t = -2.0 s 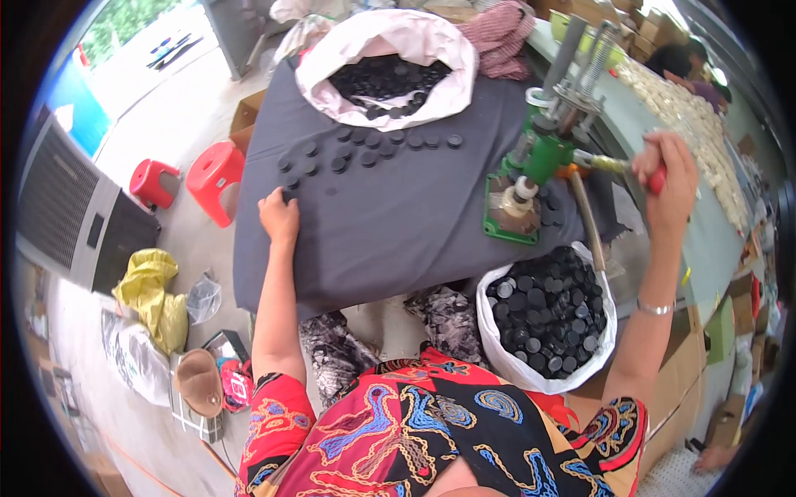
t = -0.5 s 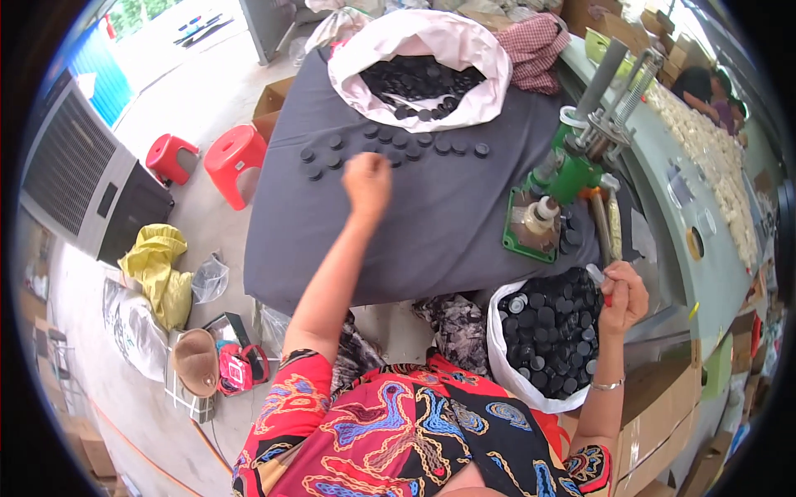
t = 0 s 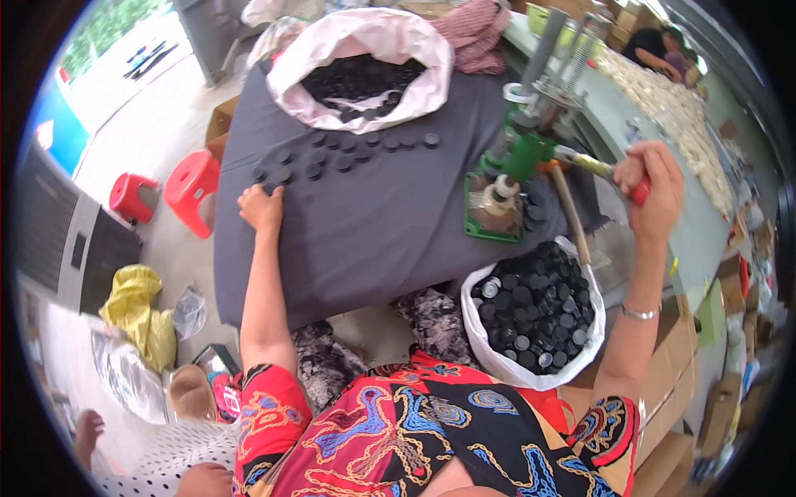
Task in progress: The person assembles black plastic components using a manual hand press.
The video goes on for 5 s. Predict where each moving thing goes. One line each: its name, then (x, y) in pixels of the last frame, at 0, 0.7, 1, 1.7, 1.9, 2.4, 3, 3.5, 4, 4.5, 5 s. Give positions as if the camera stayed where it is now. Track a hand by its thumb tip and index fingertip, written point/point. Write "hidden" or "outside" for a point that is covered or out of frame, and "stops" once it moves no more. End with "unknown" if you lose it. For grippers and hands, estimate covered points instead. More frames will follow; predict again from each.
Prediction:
press lever with red knob: (609, 173) (613, 166) (609, 175) (604, 188) (610, 169) (608, 164) (602, 187) (591, 214) (608, 158) (608, 159) (606, 177)
black plastic cap: (267, 188) (497, 195) (495, 195) hidden hidden hidden hidden hidden hidden hidden hidden
black plastic cap: (345, 163) (345, 163) (345, 163) (345, 163) (353, 161) (489, 202) (497, 196) hidden hidden hidden hidden
black plastic cap: (315, 171) (315, 171) (315, 171) (315, 171) (315, 171) (315, 171) (315, 171) (315, 171) (317, 170) (489, 203) (496, 196)
left hand: (280, 189)/(261, 187) (503, 206)/(493, 189) (504, 206)/(494, 186) (356, 171)/(341, 162) (357, 170)/(340, 165) (487, 214)/(479, 197) (504, 207)/(494, 185) (360, 172)/(348, 160) (323, 174)/(309, 172) (491, 215)/(481, 197) (505, 207)/(494, 184)
right hand: (650, 149)/(629, 149) (654, 134)/(632, 137) (650, 153)/(627, 154) (642, 172)/(622, 177) (650, 136)/(630, 142) (647, 131)/(627, 136) (639, 181)/(617, 183) (610, 234)/(596, 235) (647, 121)/(629, 128) (647, 120)/(627, 126) (643, 159)/(621, 164)

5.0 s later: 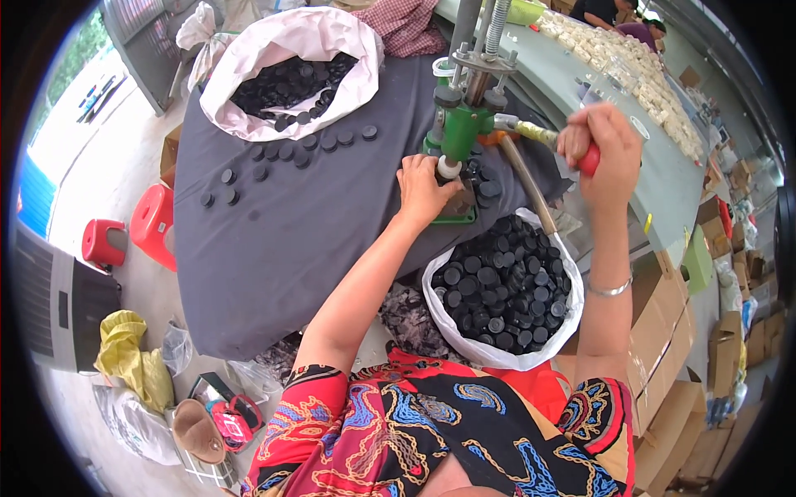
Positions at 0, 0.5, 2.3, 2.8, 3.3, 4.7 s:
press lever with red knob: (553, 140) (538, 184) (558, 122) (555, 121) (551, 148) (555, 116)
black plastic cap: (231, 196) (231, 196) (368, 174) (444, 180) (442, 178) hidden
black plastic cap: (208, 199) (208, 199) (208, 199) (208, 199) (208, 199) (225, 184)
left hand: (455, 187)/(440, 165) (302, 180)/(289, 168) (378, 183)/(362, 170) (449, 189)/(437, 173) (454, 185)/(440, 168) (239, 183)/(225, 190)
right hand: (594, 113)/(569, 122) (562, 210)/(548, 214) (596, 74)/(575, 86) (595, 71)/(573, 82) (590, 132)/(568, 143) (583, 60)/(568, 72)

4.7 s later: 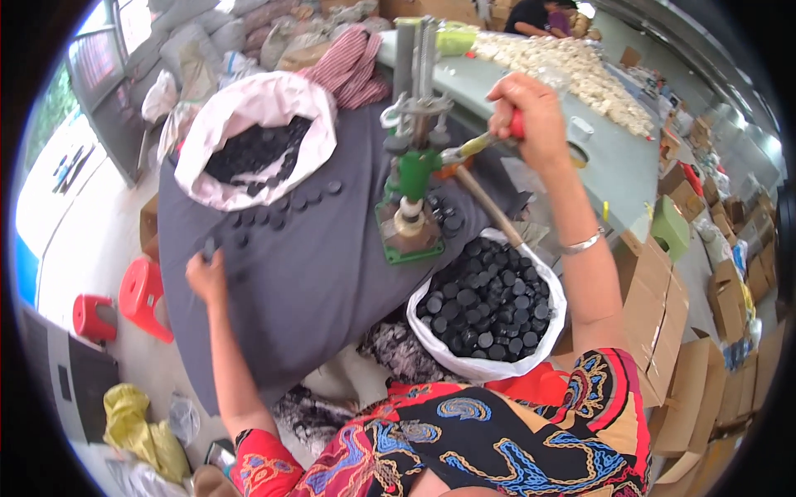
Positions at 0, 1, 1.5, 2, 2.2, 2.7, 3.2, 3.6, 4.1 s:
press lever with red knob: (485, 140) (490, 152) (478, 207) (486, 150) (483, 145) (484, 145) (483, 144) (482, 144) hidden
black plastic cap: (206, 255) (400, 218) hidden hidden hidden hidden hidden hidden hidden
black plastic cap: (313, 195) (313, 195) (313, 195) (309, 194) (310, 200) (321, 226) (344, 211) (345, 215) (346, 220)
left hand: (218, 252)/(207, 260) (415, 224)/(401, 211) (355, 222)/(345, 209) (315, 206)/(312, 189) (318, 212)/(316, 201) (330, 232)/(315, 221) (341, 230)/(325, 215) (350, 224)/(340, 205) (350, 227)/(343, 212)
right hand: (500, 84)/(489, 99) (518, 109)/(502, 125) (501, 235)/(490, 239) (503, 106)/(493, 125) (501, 97)/(490, 115) (502, 97)/(490, 116) (509, 91)/(495, 108) (511, 92)/(495, 108) unknown

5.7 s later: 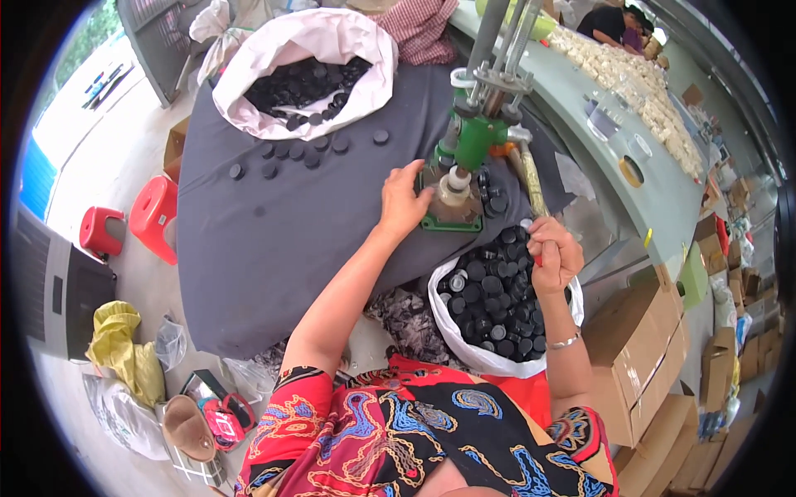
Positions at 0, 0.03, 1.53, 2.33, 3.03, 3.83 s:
press lever with red knob: (537, 205) (537, 205) (559, 135) (548, 184) (561, 126) (536, 197)
black plastic cap: (381, 137) (381, 137) (445, 190) hidden hidden hidden
black plastic cap: (312, 159) (312, 159) (312, 159) (303, 160) (408, 187) (443, 185)
left hand: (425, 188)/(419, 161) (419, 183)/(415, 161) (447, 197)/(436, 160) (315, 165)/(308, 151) (406, 197)/(400, 163) (448, 194)/(430, 153)
right hand: (548, 235)/(536, 235) (550, 235)/(538, 235) (596, 88)/(578, 100) (574, 190)/(558, 196) (593, 70)/(577, 83) (556, 225)/(543, 225)

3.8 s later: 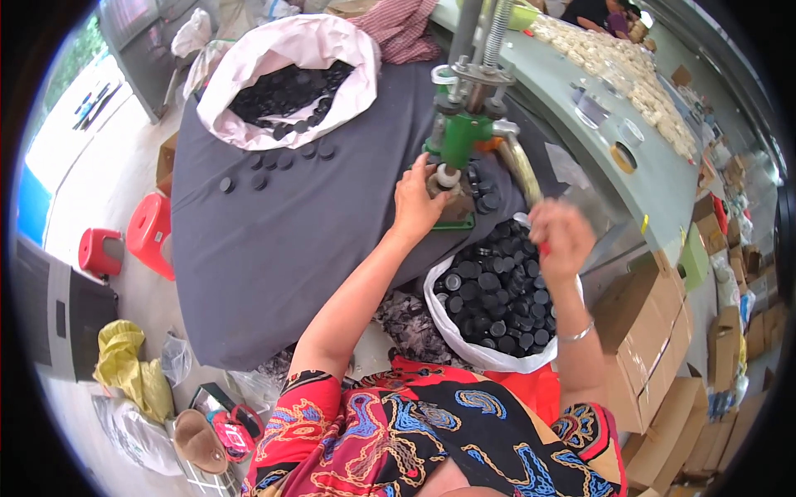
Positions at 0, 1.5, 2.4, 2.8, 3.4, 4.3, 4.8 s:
press lever with red knob: (531, 193) (548, 123) (541, 156) (531, 189) (552, 123) (553, 136) (530, 196)
black plastic cap: (326, 150) (435, 201) (434, 184) hidden hidden hidden hidden
black plastic cap: (307, 150) (307, 150) (307, 150) (307, 150) (319, 160) (441, 186) hidden
left hand: (443, 193)/(422, 153) (439, 212)/(429, 171) (444, 191)/(422, 154) (332, 166)/(325, 147) (323, 167)/(318, 156) (447, 195)/(429, 158) (384, 184)/(372, 157)
right hand: (553, 220)/(539, 221) (583, 69)/(567, 84) (580, 144)/(561, 156) (553, 219)/(539, 221) (586, 71)/(569, 87) (589, 90)/(571, 105) (539, 234)/(529, 234)

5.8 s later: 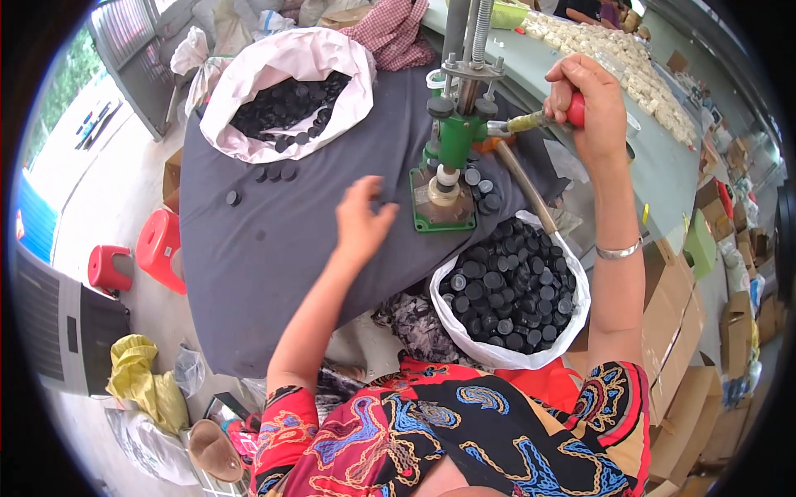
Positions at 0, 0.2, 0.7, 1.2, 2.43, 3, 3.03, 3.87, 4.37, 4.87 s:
press lever with red knob: (539, 119) (533, 118) (536, 144) (523, 189) (533, 113) (537, 126) (536, 129) (524, 188) (537, 130) (535, 125)
black plastic cap: (377, 204) (433, 194) (436, 188) hidden hidden hidden hidden hidden hidden hidden
black plastic cap: (233, 198) (233, 198) (233, 198) (233, 198) (430, 195) (438, 186) (437, 187) (411, 184) (419, 173) (418, 171)
left hand: (390, 207)/(377, 181) (436, 205)/(426, 176) (444, 195)/(423, 162) (366, 186)/(355, 166) (437, 207)/(423, 170) (449, 193)/(426, 156) (449, 193)/(425, 157) (417, 187)/(412, 169) (423, 174)/(419, 164) (379, 193)/(381, 189)
right hand: (567, 62)/(552, 78) (562, 62)/(547, 77) (573, 113)/(555, 127) (545, 226)/(533, 224) (561, 51)/(545, 65) (574, 76)/(556, 92) (574, 84)/(556, 100) (543, 207)/(532, 211) (568, 87)/(550, 104) (568, 75)/(550, 93)

